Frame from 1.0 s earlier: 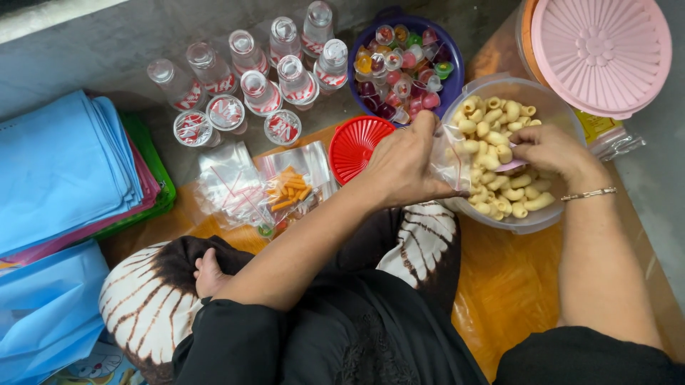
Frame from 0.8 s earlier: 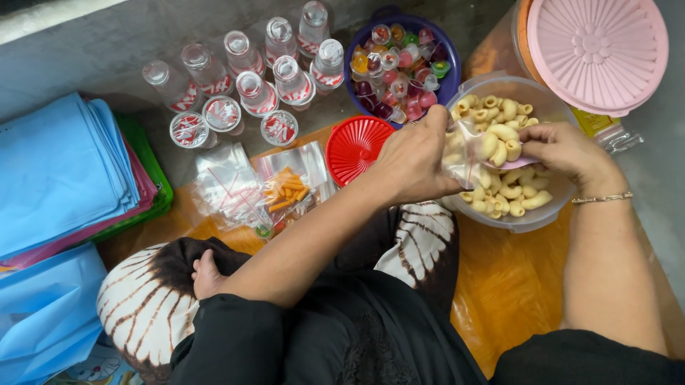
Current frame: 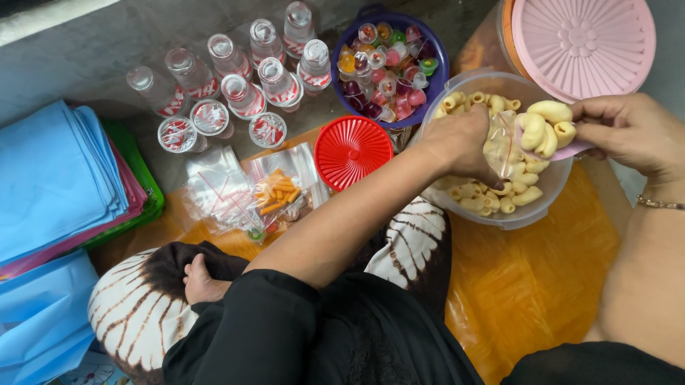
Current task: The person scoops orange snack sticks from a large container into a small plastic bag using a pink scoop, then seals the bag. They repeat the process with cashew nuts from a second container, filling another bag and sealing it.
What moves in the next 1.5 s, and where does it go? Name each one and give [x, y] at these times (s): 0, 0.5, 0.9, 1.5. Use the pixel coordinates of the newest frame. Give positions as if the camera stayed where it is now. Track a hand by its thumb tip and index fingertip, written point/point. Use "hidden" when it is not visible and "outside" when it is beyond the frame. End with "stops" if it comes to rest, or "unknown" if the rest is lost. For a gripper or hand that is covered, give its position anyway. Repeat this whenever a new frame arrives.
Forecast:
pink plastic scoop: [557, 144] [547, 152] [559, 130] [595, 85]
small clear plastic bag: [498, 148] [519, 147] [526, 146] [523, 124]
scoopful of pale macaroni-shaped snacks: [547, 127] [533, 141] [536, 132] [522, 119]
left hand: [505, 191]/[480, 128] [525, 188]/[494, 129] [531, 186]/[501, 125] [540, 150]/[508, 109]
right hand: [566, 131]/[552, 122] [552, 138]/[542, 136] [565, 126]/[573, 128] [556, 126]/[620, 79]

